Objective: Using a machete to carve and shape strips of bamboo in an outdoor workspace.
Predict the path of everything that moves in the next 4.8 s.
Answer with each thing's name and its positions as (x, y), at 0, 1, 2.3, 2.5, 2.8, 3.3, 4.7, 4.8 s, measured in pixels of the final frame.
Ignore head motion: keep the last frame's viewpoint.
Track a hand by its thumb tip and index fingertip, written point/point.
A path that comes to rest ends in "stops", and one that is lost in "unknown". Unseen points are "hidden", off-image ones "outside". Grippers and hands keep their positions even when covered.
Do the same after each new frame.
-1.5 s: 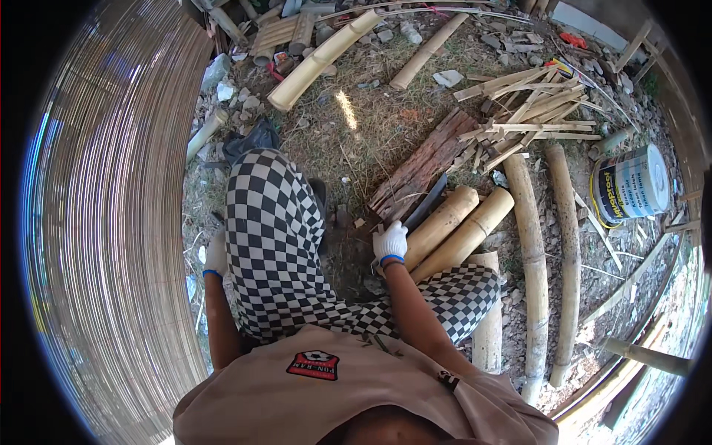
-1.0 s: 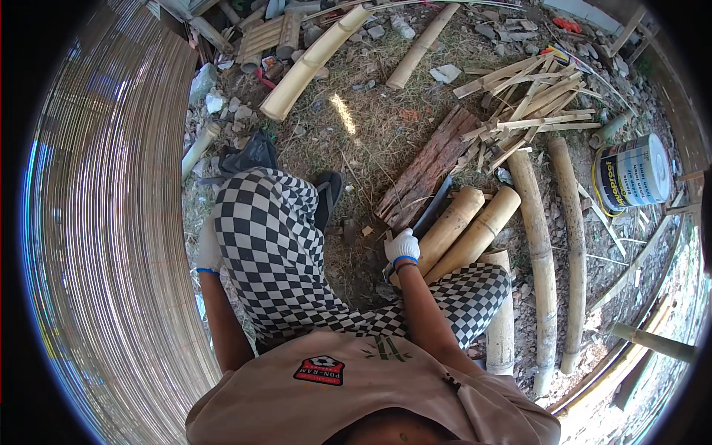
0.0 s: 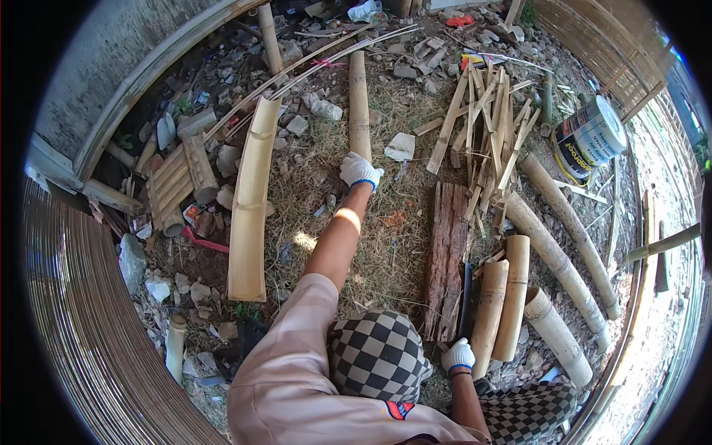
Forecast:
machete with dark blade: (465, 306) (457, 276) (550, 135) (622, 55) hidden hidden hidden hidden
long split bamboo half: (359, 109) (327, 125) (425, 49) (439, 69) (431, 72) (423, 65) (392, 73) (413, 73)
left hand: (380, 170)/(349, 158) (313, 146)/(329, 126) (428, 98)/(403, 97) (437, 118)/(414, 120) (430, 122)/(417, 119) (425, 117)/(408, 115) (412, 115)/(404, 113) (431, 123)/(414, 117)
right hand: (439, 346)/(461, 343) (442, 308)/(446, 305) (540, 227)/(545, 221) (604, 126)/(602, 115) (648, 47)/(648, 40) unknown

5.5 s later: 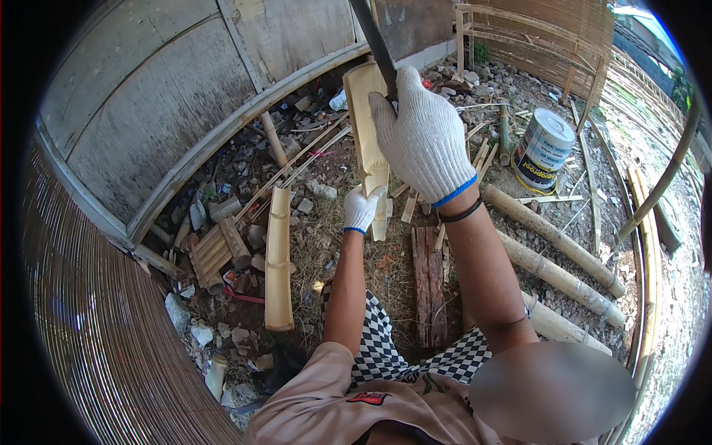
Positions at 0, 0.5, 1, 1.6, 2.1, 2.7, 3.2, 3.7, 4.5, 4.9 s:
machete with dark blade: (379, 50) (379, 48) (376, 48) (337, 73) (344, 111) (370, 104) (393, 99) (451, 130) (403, 128) (390, 171)
long split bamboo half: (370, 154) (373, 152) (373, 153) (354, 158) (342, 159) (366, 144) (379, 128) (438, 146) (367, 163) (380, 162)
left hand: (385, 186)/(377, 186) (385, 185)/(377, 185) (385, 185)/(377, 185) (371, 189)/(363, 190) (366, 215)/(346, 210) (386, 185)/(368, 184) (380, 178)/(370, 179) (393, 232)/(360, 217) (370, 201)/(359, 195) (363, 184)/(335, 162)
right hand: (376, 97)/(401, 93) (375, 94)/(400, 91) (376, 92)/(400, 89) (340, 111)/(363, 99) (346, 134)/(362, 125) (374, 112)/(386, 100) (389, 118)/(408, 102) (444, 168)/(454, 156) (406, 148)/(403, 133) (400, 203)/(407, 187)

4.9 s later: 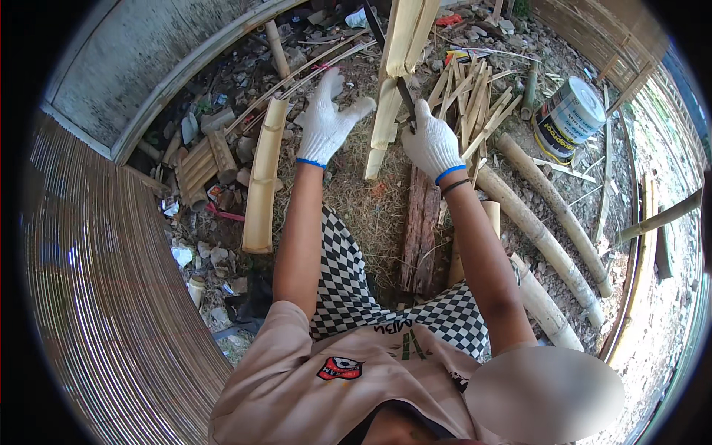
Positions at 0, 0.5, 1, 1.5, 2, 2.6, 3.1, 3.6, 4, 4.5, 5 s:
machete with dark blade: (403, 89) (365, 94) (361, 89) (309, 103) (192, 111) (203, 118) (288, 78) (365, 72) (393, 57) (408, 51) (375, 51)
long split bamboo half: (393, 78) (351, 80) (342, 82) (290, 77) (170, 90) (180, 96) (276, 66) (353, 55) (375, 59) (391, 64) (363, 54)
reddish-brown wooden block: (421, 228) (421, 228) (421, 228) (421, 211) (404, 208) (354, 144) (367, 176) stops
left hand: (368, 98)/(339, 70) outside outside (243, 7)/(232, 8) unknown
right hand: (409, 127)/(419, 111) (358, 132)/(369, 127) (389, 110)/(387, 112) (402, 242)/(435, 226) (391, 238)/(418, 217) (346, 171)/(369, 149) (357, 136)/(362, 123) (363, 84)/(370, 93) (402, 91)/(410, 90) (453, 74)/(460, 71) (371, 79)/(385, 76)

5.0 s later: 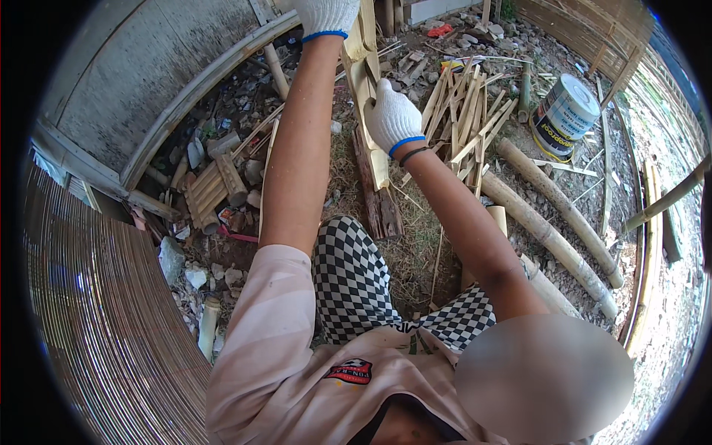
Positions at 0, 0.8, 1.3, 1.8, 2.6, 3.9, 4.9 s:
machete with dark blade: (373, 73) (389, 59) (360, 113) (375, 122) (383, 138) (385, 159) (369, 179)
long split bamboo half: (363, 78) (383, 78) (355, 88) (379, 105) (389, 120) (372, 105) (349, 111)
left hand: outside (395, 122)/(387, 120) (386, 166)/(372, 159) (374, 168)/(365, 162) (369, 181)/(354, 173) (383, 84)/(370, 77) (352, 78)/(347, 80)
right hand: (372, 102)/(384, 97) (400, 71)/(416, 68) (377, 126)/(383, 122) (390, 118)/(399, 116) (384, 147)/(389, 142) (385, 184)/(397, 168) (359, 189)/(366, 187)

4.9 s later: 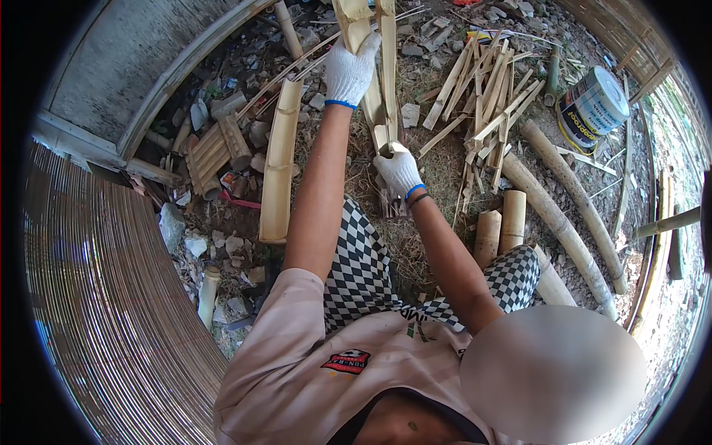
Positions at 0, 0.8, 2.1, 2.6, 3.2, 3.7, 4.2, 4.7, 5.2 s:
machete with dark blade: (385, 149) (399, 102) (406, 189) (435, 198) (435, 198) (435, 198) (437, 194) (416, 198) hidden
long split bamboo half: (368, 72) (381, 89) (358, 91) (363, 82) (291, 77) (277, 78) (337, 61) (343, 31) (373, 30)
narrow bamboo strip: hidden hidden (396, 91) (435, 63) (480, 139) (468, 90) stops
left hand: (375, 36)/(368, 38) (396, 39)/(392, 40) (369, 35)/(369, 38) (370, 30)/(372, 34) (310, 54)/(314, 54) (281, 73)/(294, 76) (356, 72)/(360, 68) (369, 75)/(373, 72) (388, 77)/(392, 73)
right hand: (372, 157)/(379, 156) (407, 129)/(413, 128) (409, 213)/(418, 218) (420, 85)/(429, 82) (503, 89)/(495, 96) (456, 187)/(469, 185) (448, 221)/(457, 216) (440, 219)/(442, 215) (461, 49)/(470, 39)

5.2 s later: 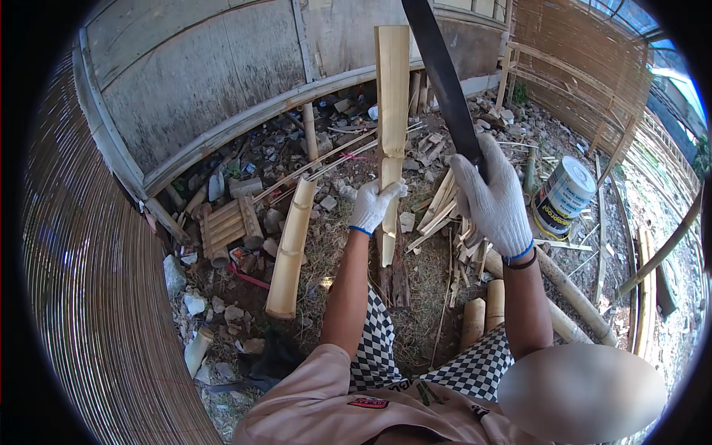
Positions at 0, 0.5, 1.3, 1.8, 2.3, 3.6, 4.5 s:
machete with dark blade: (454, 106) (428, 17) (420, 19) (430, 78) (437, 138) (556, 221) (455, 96)
long split bamboo half: (393, 145) (401, 146) (400, 146) (395, 143) (509, 233) (483, 227) (444, 145)
left hand: (401, 184)/(402, 181) (406, 184)/(406, 183) (405, 183)/(404, 182) (410, 171)/(408, 171) (452, 270)/(424, 248) (434, 255)/(434, 234) (416, 220)/(399, 201)
right hand: (457, 163)/(462, 156) (440, 40)/(444, 36) (430, 42)/(440, 47) (438, 19)/(451, 37) (456, 181)/(464, 182) (527, 232)/(530, 240) (438, 157)/(442, 154)

